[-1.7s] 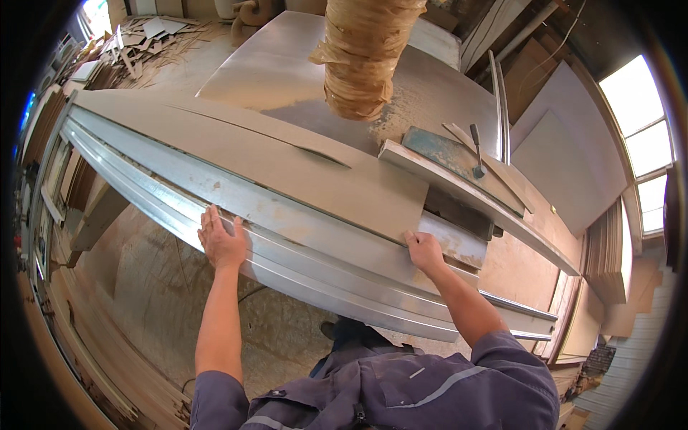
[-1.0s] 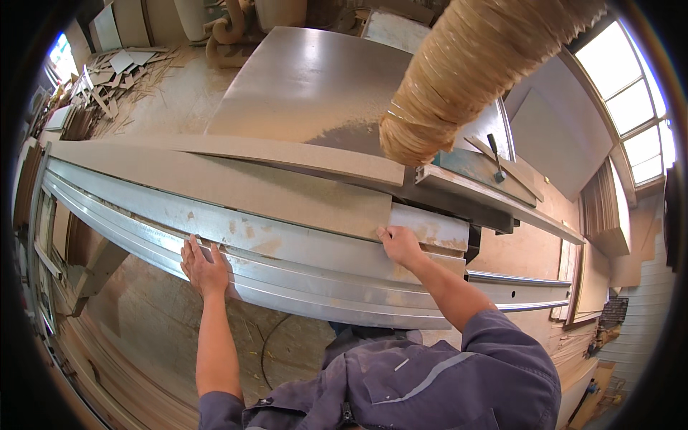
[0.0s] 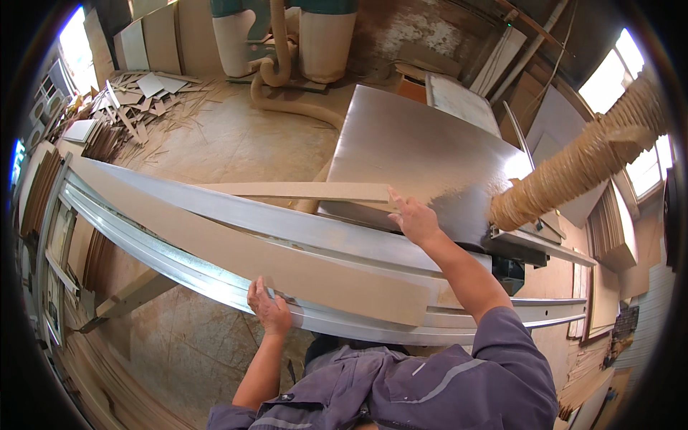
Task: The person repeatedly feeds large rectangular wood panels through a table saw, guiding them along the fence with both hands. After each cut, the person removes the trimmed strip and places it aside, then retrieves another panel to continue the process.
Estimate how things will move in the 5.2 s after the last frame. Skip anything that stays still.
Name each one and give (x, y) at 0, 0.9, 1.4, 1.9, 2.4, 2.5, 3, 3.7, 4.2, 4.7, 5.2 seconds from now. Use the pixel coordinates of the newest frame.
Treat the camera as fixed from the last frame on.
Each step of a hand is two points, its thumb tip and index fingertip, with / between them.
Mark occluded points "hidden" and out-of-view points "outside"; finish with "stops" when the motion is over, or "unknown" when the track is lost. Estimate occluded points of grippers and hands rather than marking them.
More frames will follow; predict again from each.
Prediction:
long narrow wood strip: (242, 189) (230, 187) (232, 177) (226, 162) (269, 189) (275, 192) (209, 147) (84, 326) (94, 416) (111, 415) (125, 419)
aluminium sliding saw table: (215, 258) (165, 245) stops
left hand: (277, 296)/(260, 277) (356, 206)/(351, 187) (339, 186)/(340, 174) (258, 164)/(241, 161) (293, 184)/(295, 190) (304, 191)/(305, 196) (242, 183)/(247, 192) (129, 405)/(105, 396) outside outside outside
right hand: (394, 219)/(396, 197) (390, 212)/(394, 213) (377, 150)/(377, 138) (420, 152)/(398, 130) (484, 300)/(470, 264) (476, 321)/(468, 285) (409, 322)/(411, 293) (203, 409)/(157, 375) unknown

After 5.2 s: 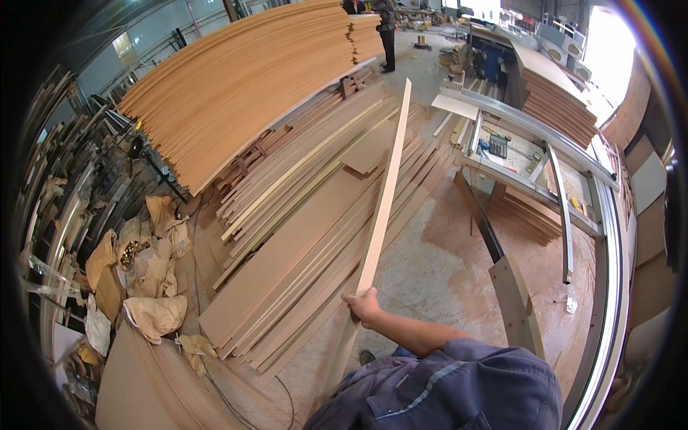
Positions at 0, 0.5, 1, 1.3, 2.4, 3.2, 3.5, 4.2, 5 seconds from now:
long wide wood panel: (627, 258) (627, 258) (627, 258) (627, 258) (627, 258) (627, 258) (627, 258) (627, 258) (599, 348)
long narrow wood strip: (373, 253) (384, 236) (375, 204) (362, 199) (346, 227) (377, 197) (377, 197) hidden hidden
aluminium sliding saw table: (611, 263) (611, 263) (611, 263) (611, 263) (611, 263) (611, 263) (611, 263) (611, 263) (599, 341)
left hand: (308, 397)/(293, 387) (293, 365)/(277, 361) (295, 309)/(280, 304) (294, 291)/(283, 280) (294, 291)/(290, 281) (374, 300)/(371, 292) (411, 318)/(411, 310) (551, 354)/(563, 346) (593, 360)/(608, 362)
right hand: (341, 296)/(360, 294) (355, 255)/(372, 260) (365, 208)/(375, 215) (371, 221)/(380, 217) (397, 287)/(407, 286) (448, 347)/(444, 349) (467, 365)/(460, 373) (501, 408)/(492, 412) outside

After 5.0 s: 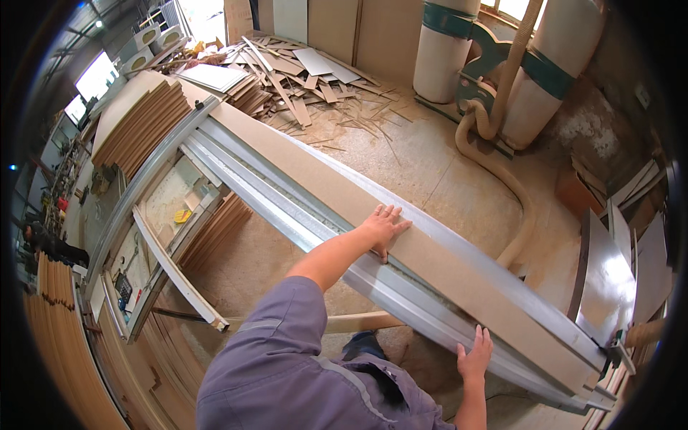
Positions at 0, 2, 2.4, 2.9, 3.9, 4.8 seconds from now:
long wide wood panel: (382, 223) (489, 342) (500, 349) (539, 359) (587, 373) (614, 377)
aluminium sliding saw table: (360, 242) (508, 310) (525, 323) (570, 339) (615, 366) hidden
left hand: (381, 261)/(409, 222) (356, 297)/(372, 267) (378, 312)/(396, 283) (447, 352)/(477, 330) (565, 384)/(584, 369) (602, 391)/(614, 378)
right hand: (459, 347)/(481, 327) (511, 365)/(500, 378) (523, 368)/(513, 383) (554, 371)/(544, 384) outside unknown

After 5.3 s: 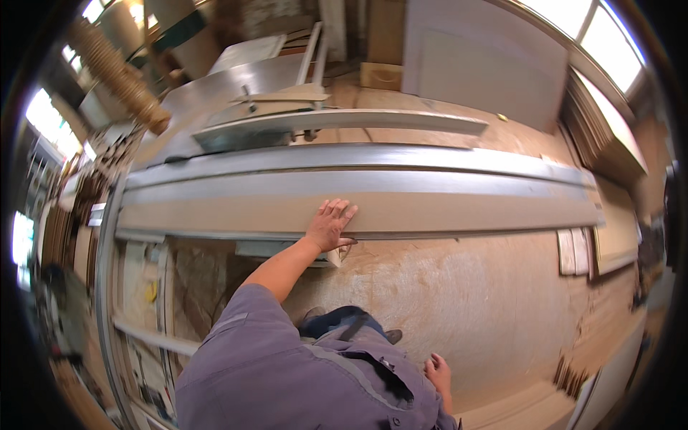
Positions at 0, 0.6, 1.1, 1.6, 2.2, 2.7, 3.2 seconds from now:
long wide wood panel: (339, 213) (371, 221) (377, 220) (372, 208) (354, 153) (351, 139) (347, 138)
aluminium sliding saw table: (339, 185) (395, 159) (404, 122) stops
left hand: (352, 243)/(355, 209) (414, 245)/(403, 213) (453, 246)/(443, 215) (455, 237)/(447, 204) (349, 173)/(304, 158) (336, 155)/(292, 142) (337, 155)/(294, 140)
right hand: (427, 362)/(432, 356) (507, 264)/(511, 252) (494, 257)/(487, 214) (515, 245)/(507, 209) (509, 206)/(496, 173) (498, 190)/(485, 157) (502, 191)/(487, 156)

